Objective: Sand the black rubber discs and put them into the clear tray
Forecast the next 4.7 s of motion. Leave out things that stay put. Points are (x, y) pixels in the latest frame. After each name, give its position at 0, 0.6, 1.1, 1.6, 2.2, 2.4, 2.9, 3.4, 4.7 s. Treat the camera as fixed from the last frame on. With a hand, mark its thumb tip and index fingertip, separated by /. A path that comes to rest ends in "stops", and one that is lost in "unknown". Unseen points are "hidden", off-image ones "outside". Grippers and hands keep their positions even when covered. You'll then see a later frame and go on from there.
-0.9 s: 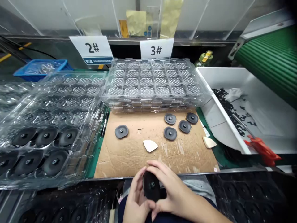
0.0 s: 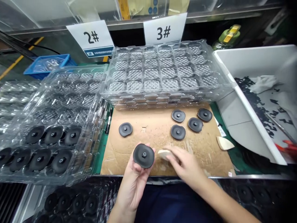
black rubber disc: (144, 155) (159, 178) (172, 193) (157, 185) (144, 179) (144, 179) (154, 177) (173, 169) (175, 210)
cream wedge-shaped sanding sponge: (164, 154) (168, 208) (190, 186) (151, 177) (160, 151) (172, 152) (171, 159) (180, 179) (199, 170)
left hand: (138, 162)/(140, 145) (162, 190)/(157, 156) (167, 221)/(167, 166) unknown
right hand: (168, 157)/(161, 150) (177, 206)/(159, 190) (204, 212)/(184, 195) (169, 181)/(153, 177) (165, 152)/(159, 146) (171, 158)/(164, 145) (176, 165)/(166, 160) (200, 193)/(189, 177) (198, 178)/(187, 166)

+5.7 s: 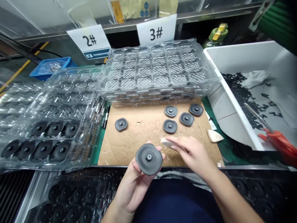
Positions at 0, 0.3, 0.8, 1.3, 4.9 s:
black rubber disc: (149, 159) (150, 159) (140, 162) (148, 177) (161, 152)
cream wedge-shaped sanding sponge: (168, 143) (168, 147) (132, 152) (139, 162) hidden
left hand: (137, 160)/(150, 146) (138, 163)/(147, 144) (135, 167)/(143, 150) (139, 181)/(152, 160) (165, 165)/(149, 138)
right hand: (173, 147)/(163, 141) (171, 151)/(163, 143) (146, 172)/(133, 153) (151, 170)/(131, 170) (184, 192)/(178, 199)

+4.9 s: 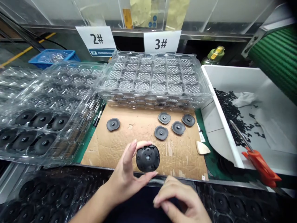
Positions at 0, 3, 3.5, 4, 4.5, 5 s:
black rubber disc: (148, 158) (196, 89) stops
cream wedge-shaped sanding sponge: hidden (148, 153) (148, 153) (148, 153) (146, 152) (135, 160)
black rubber disc: hidden outside (274, 111) (189, 176) (127, 157) (109, 156)
left hand: (149, 172)/(134, 142) (124, 141)/(129, 137) (145, 156)/(151, 150) (190, 180)/(209, 179) (120, 159)/(128, 146) (98, 158)/(111, 145)
right hand: (162, 202)/(155, 209) outside unknown

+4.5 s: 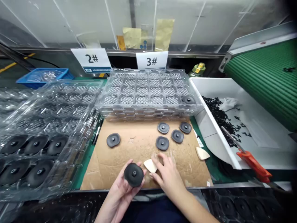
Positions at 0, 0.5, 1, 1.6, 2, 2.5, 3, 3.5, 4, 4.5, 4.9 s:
cream wedge-shaped sanding sponge: (150, 165) (141, 176) (117, 171) (160, 205) (162, 184) (167, 167) (162, 170) (138, 206) (149, 173) (164, 175) (160, 200)
black rubber disc: (134, 175) (116, 176) (126, 183) (149, 191) (167, 209) (168, 205) (150, 189) (136, 183) (142, 189) (152, 182) (155, 182)
left hand: (128, 178)/(133, 162) (105, 181)/(116, 164) (119, 185)/(124, 167) (142, 199)/(145, 170) (163, 201)/(166, 189) (155, 202)/(168, 181) (136, 194)/(147, 171) (139, 190)/(135, 163) (131, 195)/(138, 167) (142, 186)/(150, 164) (157, 186)/(155, 165)
right hand: (155, 170)/(153, 156) (145, 174)/(139, 168) (119, 181)/(110, 175) (166, 208)/(153, 201) (174, 200)/(159, 197) (174, 169)/(168, 158) (166, 173)/(160, 164) (143, 208)/(129, 194) (168, 189)/(152, 181) (171, 177)/(165, 167) (168, 199)/(154, 186)

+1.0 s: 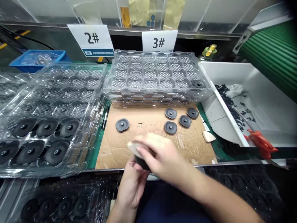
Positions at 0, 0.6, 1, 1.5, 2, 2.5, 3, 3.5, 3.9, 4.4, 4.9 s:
cream wedge-shaped sanding sponge: (135, 149) (181, 175) (182, 157) (176, 150) (172, 151) (161, 176) (167, 150) (175, 156) (181, 170) (179, 159) (173, 159)
black rubber disc: (145, 159) (169, 164) (187, 178) (189, 173) (169, 163) (154, 159) (163, 162) (171, 156) (174, 157) (174, 170) (162, 174)
left hand: (140, 161)/(140, 147) (166, 169)/(161, 148) (184, 171)/(183, 163) (179, 170)/(185, 156) (158, 167)/(163, 149) (159, 164)/(150, 143) (155, 166)/(155, 145) (164, 159)/(167, 143) (178, 159)/(171, 143) (178, 168)/(172, 148) (160, 172)/(163, 154)
right hand: (142, 155)/(132, 151) (189, 175)/(178, 169) (201, 166)/(185, 164) (184, 150)/(177, 141) (177, 153)/(171, 145) (170, 175)/(155, 164) (189, 161)/(175, 154) (183, 156)/(176, 148) (193, 167)/(180, 156) (204, 170)/(186, 165) (181, 160)/(173, 153)

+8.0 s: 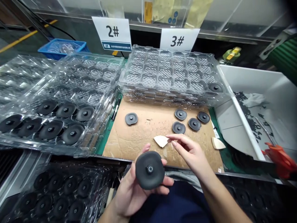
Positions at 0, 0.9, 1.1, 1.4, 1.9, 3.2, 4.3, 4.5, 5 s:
black rubber disc: (150, 170) (171, 180) (180, 183) (195, 187) (225, 198) outside hidden hidden hidden
black rubber disc: (203, 117) (203, 117) (203, 117) (203, 117) (203, 117) (203, 117) (202, 116) (207, 119) (153, 139)
left hand: (135, 165)/(149, 147) (180, 197)/(160, 146) (190, 203)/(168, 148) (205, 208)/(182, 150) outside/(215, 164) outside (143, 142)/(144, 139) (145, 140)/(147, 137) (151, 141)/(146, 125)
right hand: (172, 143)/(166, 137) (183, 188)/(174, 177) (193, 192)/(183, 182) (208, 199)/(203, 192) (241, 214)/(236, 208) outside (199, 112)/(204, 108) (196, 116)/(202, 111) (147, 142)/(155, 121)

